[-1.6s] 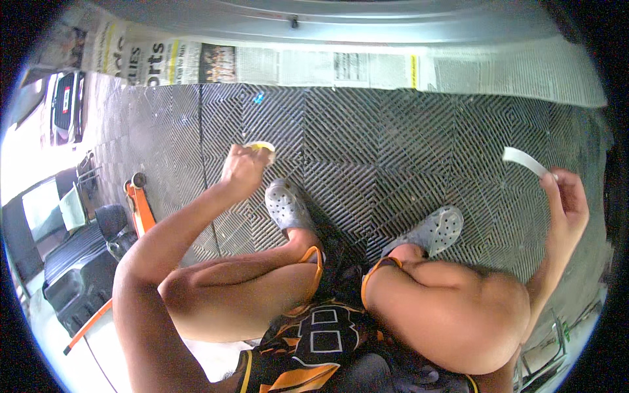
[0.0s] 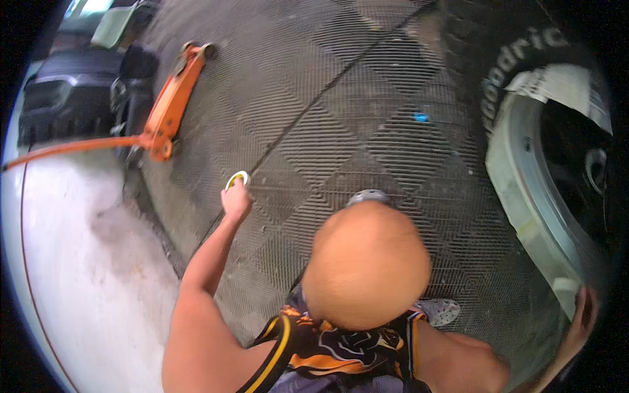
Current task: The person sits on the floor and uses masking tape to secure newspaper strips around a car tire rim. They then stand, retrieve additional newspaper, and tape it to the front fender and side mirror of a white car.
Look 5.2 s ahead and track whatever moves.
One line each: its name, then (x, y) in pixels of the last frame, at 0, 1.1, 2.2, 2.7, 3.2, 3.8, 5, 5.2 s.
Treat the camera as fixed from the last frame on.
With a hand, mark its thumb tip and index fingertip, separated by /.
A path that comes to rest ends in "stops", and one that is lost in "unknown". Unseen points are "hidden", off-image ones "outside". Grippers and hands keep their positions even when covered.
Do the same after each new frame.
masking tape roll: (238, 183) (545, 160) (546, 141) stops
long masking tape strip: hidden (535, 324) (536, 293) (545, 282) (559, 266) (560, 265) (558, 260) (558, 259)
left hand: (243, 191)/(239, 185) (518, 161)/(524, 159) (524, 153)/(543, 151) (548, 237)/(559, 214) (557, 257)/(552, 262) (554, 256)/(552, 250) (552, 251)/(548, 242) (551, 253)/(548, 242)
right hand: (585, 296)/(588, 288) (544, 330)/(551, 326) (549, 302)/(549, 298) (558, 290)/(556, 287) (569, 275)/(571, 277) (566, 273)/(570, 275) stops

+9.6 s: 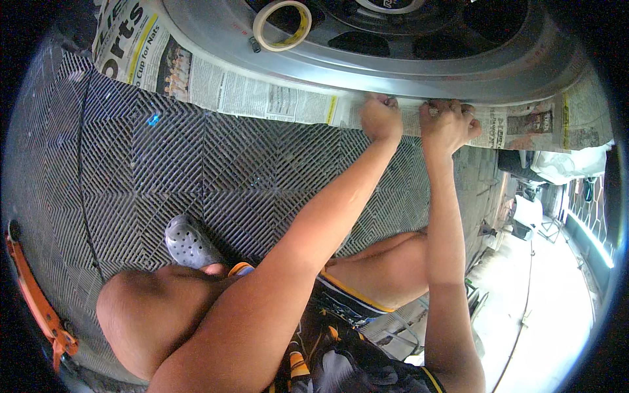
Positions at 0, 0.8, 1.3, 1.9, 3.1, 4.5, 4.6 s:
long masking tape strip: (410, 102) (408, 101) (408, 103) (400, 102) (396, 102) stops
left hand: (393, 101)/(382, 100) (393, 102)/(383, 100) (392, 99)/(382, 98) (386, 97)/(379, 98) (381, 96)/(378, 103) (371, 96)/(367, 105) (369, 94)/(365, 103)
right hand: (427, 106)/(438, 103) (425, 118)/(426, 104) (422, 120)/(425, 105) (403, 119)/(405, 100) (396, 118)/(397, 101) (410, 120)/(414, 103) (412, 120)/(416, 104)

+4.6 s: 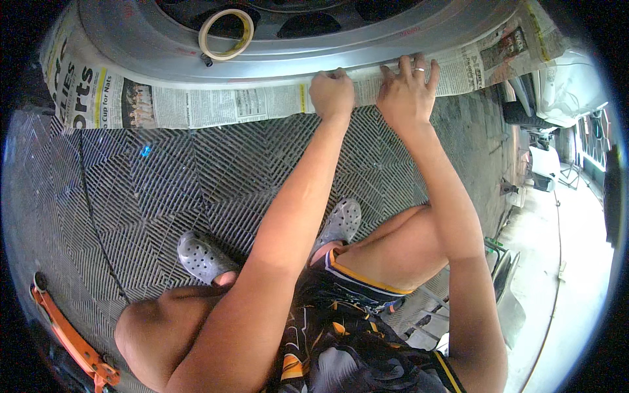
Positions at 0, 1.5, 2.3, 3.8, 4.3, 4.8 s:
masking tape roll: (226, 34) (223, 35) (253, 19) (327, 136) (331, 151) (325, 139)
long masking tape strip: (365, 73) (379, 68) (379, 68) hidden hidden hidden
left hand: (339, 70)/(339, 80) (244, 47)/(237, 35) (231, 13)/(231, 2) (326, 150)/(325, 128) (335, 174)/(342, 153) (328, 167)/(336, 139)
right hand: (387, 83)/(388, 66) (383, 80)/(401, 56) (432, 17)/(492, 5) (345, 138)/(346, 123) (333, 143)/(328, 141) (347, 154)/(350, 140)

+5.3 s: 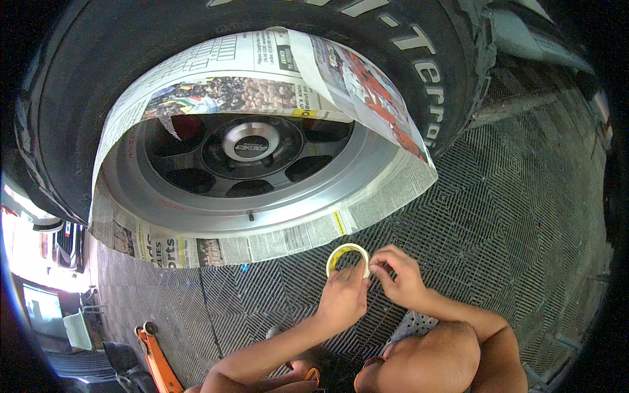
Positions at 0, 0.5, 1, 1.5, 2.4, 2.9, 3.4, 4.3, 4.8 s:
masking tape roll: (348, 264) (347, 269) (347, 267) (337, 264) (352, 273) (374, 260) (316, 262) (377, 279) (366, 266)
short masking tape strip: hidden hidden hidden hidden hidden (409, 272) (361, 293) (421, 198) (385, 191)
left hand: (366, 282)/(365, 261) (365, 286)/(363, 268) (358, 289)/(363, 267) (347, 283)/(353, 262) (356, 276)/(352, 276) (386, 283)/(371, 286) (336, 296)/(326, 296) (382, 233)/(394, 211) (358, 215)/(377, 200)
right hand: (372, 268)/(372, 261) (372, 273)/(373, 265) (371, 275)/(372, 269) (364, 268)/(362, 261) (374, 268)/(375, 264) (425, 265)/(425, 263) (391, 298)/(396, 295) (443, 206)/(457, 190) (417, 210)/(415, 186)

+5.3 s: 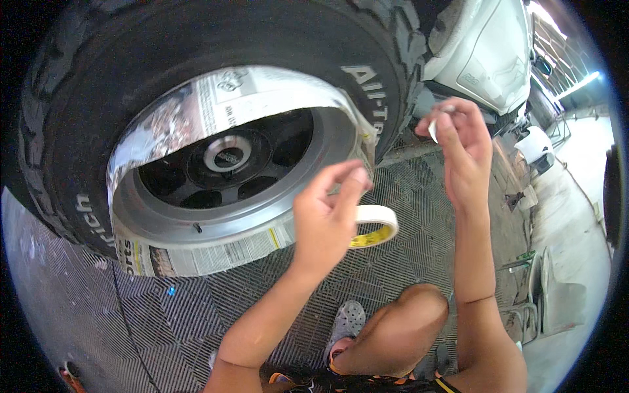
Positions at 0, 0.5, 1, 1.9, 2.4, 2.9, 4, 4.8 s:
masking tape roll: (371, 227) (378, 233) (383, 207) (350, 188) (349, 190) (356, 182) (359, 184) (363, 180)
short masking tape strip: (434, 130) (397, 165) (391, 153) (354, 120) (350, 124) (360, 130) (344, 121) (346, 126)
left hand: (364, 177)/(363, 170) (384, 186)/(379, 168) (381, 167)/(377, 168) (342, 139)/(335, 125) (339, 141)/(333, 127) (347, 144)/(338, 139) (345, 145)/(344, 137) (349, 144)/(347, 137)
right hand: (433, 124)/(432, 111) (401, 166)/(401, 152) (400, 153)/(404, 136) (356, 108)/(347, 101) (354, 116)/(349, 108) (369, 119)/(361, 112) (342, 112)/(336, 107) (351, 117)/(352, 106)

